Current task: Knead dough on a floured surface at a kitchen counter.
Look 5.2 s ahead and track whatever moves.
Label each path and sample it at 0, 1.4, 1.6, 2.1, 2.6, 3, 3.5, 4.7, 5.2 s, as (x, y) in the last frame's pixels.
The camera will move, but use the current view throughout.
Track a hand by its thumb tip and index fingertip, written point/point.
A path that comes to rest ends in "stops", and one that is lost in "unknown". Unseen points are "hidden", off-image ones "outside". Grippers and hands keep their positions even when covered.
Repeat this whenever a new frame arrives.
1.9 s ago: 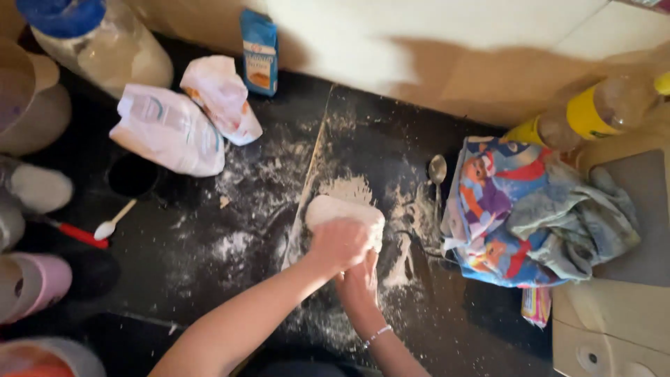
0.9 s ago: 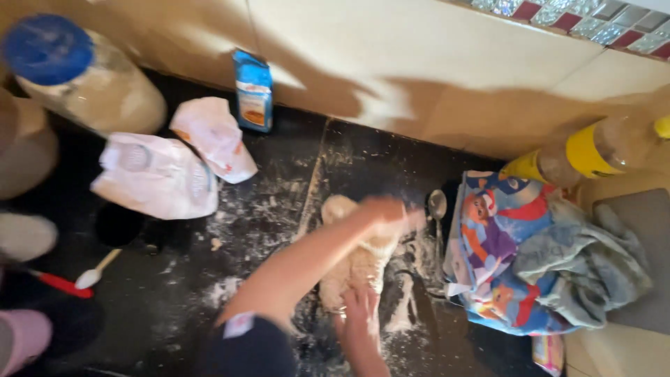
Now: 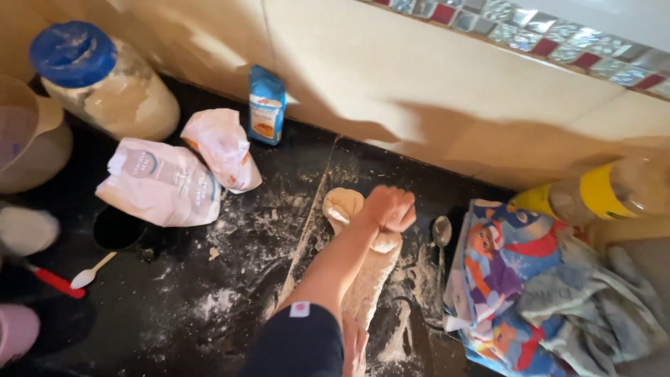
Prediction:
pale lump of dough: (366, 257) (377, 237) (365, 282) (369, 261) (378, 230) (347, 275) (368, 246) (344, 298) (351, 287)
left hand: (413, 204)/(404, 206) (405, 168)/(393, 170) (398, 248)/(380, 237) (390, 217)/(374, 215) (414, 166)/(393, 173) (364, 275)/(353, 282) (392, 191)/(379, 195) (340, 320)/(320, 282) (336, 303)/(328, 268)
right hand: (339, 319)/(337, 316) (316, 374)/(318, 359) (314, 331)/(316, 319) outside/(324, 366) (323, 370)/(321, 354) (319, 336)/(323, 309) (320, 335)/(321, 331) (368, 288)/(375, 272) (327, 281)/(339, 296)

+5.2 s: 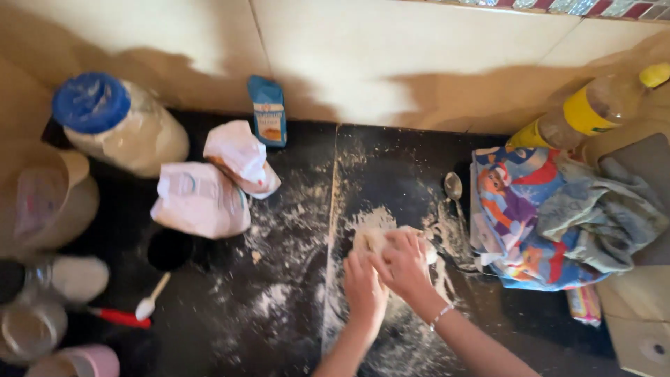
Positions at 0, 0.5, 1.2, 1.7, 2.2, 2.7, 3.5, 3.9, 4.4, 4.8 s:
pale lump of dough: (392, 254) (378, 230) (383, 238) (379, 229) (388, 262) (378, 229) (392, 251) (377, 226) (400, 255) (395, 244)
left hand: (380, 274)/(366, 244) (386, 290)/(370, 274) (397, 310)/(385, 269) (401, 307)/(385, 265) (397, 321)/(391, 283) (398, 320)/(388, 274) (387, 327)/(380, 287) (386, 327)/(381, 280) (388, 315)/(388, 285) (377, 317)/(376, 276)
right hand: (370, 254)/(383, 266) (362, 173)/(374, 173) (371, 220)/(375, 236) (375, 160)/(382, 160) (363, 245)/(374, 259) (370, 172)/(376, 174) (350, 234)/(358, 251) (347, 176)/(352, 179) (345, 257)/(361, 271) (352, 225)/(352, 234)

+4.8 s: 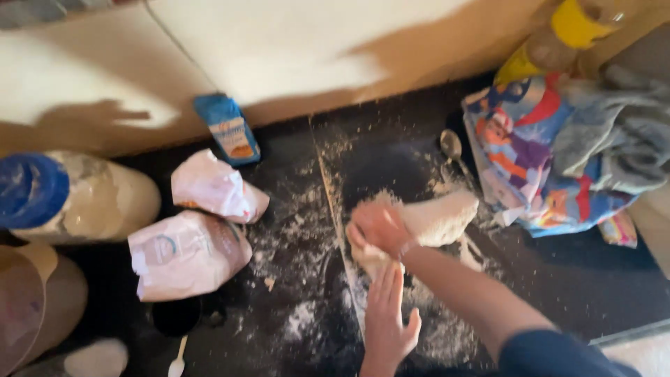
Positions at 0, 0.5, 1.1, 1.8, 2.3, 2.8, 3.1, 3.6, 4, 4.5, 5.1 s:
pale lump of dough: (408, 227) (414, 216) (429, 242) (386, 287) (450, 270) (467, 263) (426, 258) (405, 246) (395, 237) (391, 232) (405, 243)
left hand: (414, 310)/(400, 270) (380, 258)/(373, 212) (420, 286)/(393, 270) (371, 345)/(342, 331) (370, 296)/(344, 287) (423, 231)/(426, 216) (422, 283)/(401, 275) (429, 292)/(420, 270) (427, 297)/(416, 267) (432, 301)/(423, 268) (411, 292)/(416, 276)
right hand: (357, 219)/(360, 229) (384, 173)/(371, 180) (426, 199)/(432, 185) (370, 232)/(359, 210) (467, 249)/(472, 231) (493, 260)/(505, 243) (437, 223)/(438, 207) (399, 241)/(414, 257) (355, 174)/(366, 176) (361, 220)/(376, 229) (381, 240)/(400, 253)

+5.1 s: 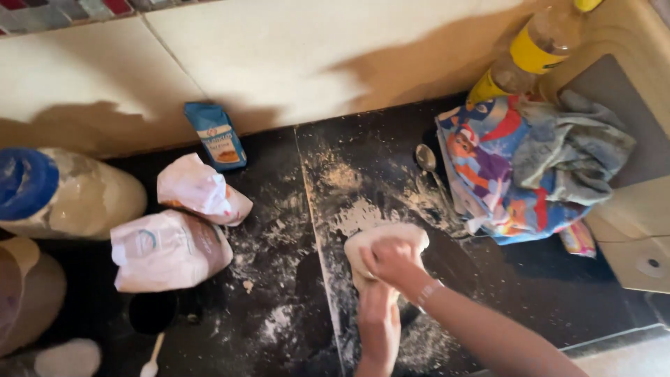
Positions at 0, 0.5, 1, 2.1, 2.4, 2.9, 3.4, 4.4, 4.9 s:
pale lump of dough: (385, 249) (378, 267) (375, 234) (392, 266) (366, 235) (386, 257) (392, 254) (379, 247) (383, 257)
left hand: (388, 297)/(393, 280) (374, 302)/(374, 288) (386, 307)/(384, 277) (377, 319)/(375, 297) (379, 311)/(369, 275) (355, 301)/(334, 280) (405, 301)/(401, 271) (415, 330)/(405, 283) (412, 322)/(399, 274)
right hand: (362, 246)/(380, 259) (351, 231)/(369, 242) (346, 186)/(350, 191) (364, 277)/(378, 288) (324, 211)/(331, 216) (351, 273)/(375, 278) (395, 201)/(406, 217) (349, 220)/(359, 236) (347, 212)/(356, 224)

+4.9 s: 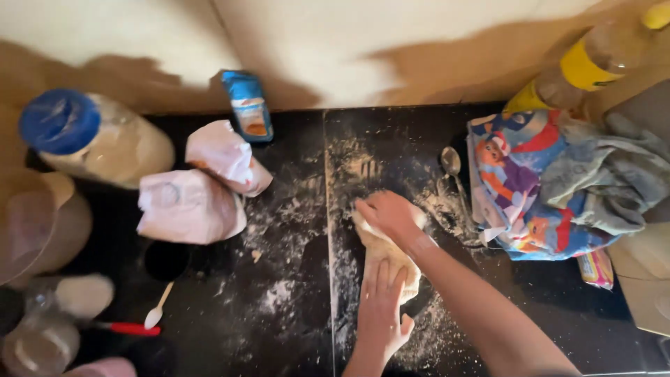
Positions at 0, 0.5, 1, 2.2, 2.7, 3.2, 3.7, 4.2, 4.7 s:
pale lump of dough: (390, 249) (386, 243) (402, 256) (382, 236) (392, 249) (372, 234) (377, 254) stops
left hand: (409, 318)/(404, 268) (416, 317)/(397, 260) (404, 312)/(404, 287) (403, 315)/(390, 269) (404, 309)/(397, 280) (353, 302)/(346, 284) (363, 223)/(362, 223) (380, 204)/(376, 209) (412, 194)/(393, 217)
right hand: (362, 199)/(368, 213) (348, 200)/(355, 204) (384, 264)/(386, 265) (349, 223)/(355, 237) (362, 250)/(378, 264) (334, 199)/(342, 219) (377, 270)/(402, 245) (381, 281)/(408, 274) (382, 269)/(405, 266)

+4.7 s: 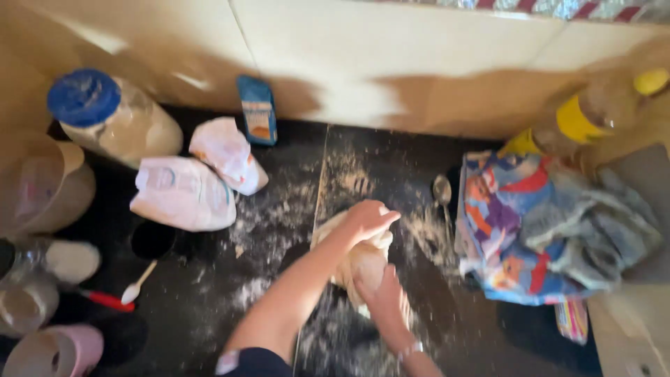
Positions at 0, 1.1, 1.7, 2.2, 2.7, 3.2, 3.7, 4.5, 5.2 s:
pale lump of dough: (356, 257) (353, 252) (359, 239) (363, 247) (359, 245) (362, 250) (352, 247) (369, 251) (369, 233)
left hand: (398, 205)/(376, 223) (412, 223)/(385, 236) (391, 207)/(378, 223) (365, 196)/(351, 196) (389, 225)/(378, 237) (399, 201)/(388, 210) (382, 226)/(369, 236) (382, 236)/(372, 245) (388, 178)/(378, 181)
right hand: (355, 271)/(379, 273) (360, 278)/(380, 281) (361, 283)/(376, 290) (357, 282)/(371, 289) (359, 282)/(377, 291) (355, 279)/(371, 285) (338, 301)/(357, 296) (359, 310)/(360, 298) (376, 303)/(377, 291)

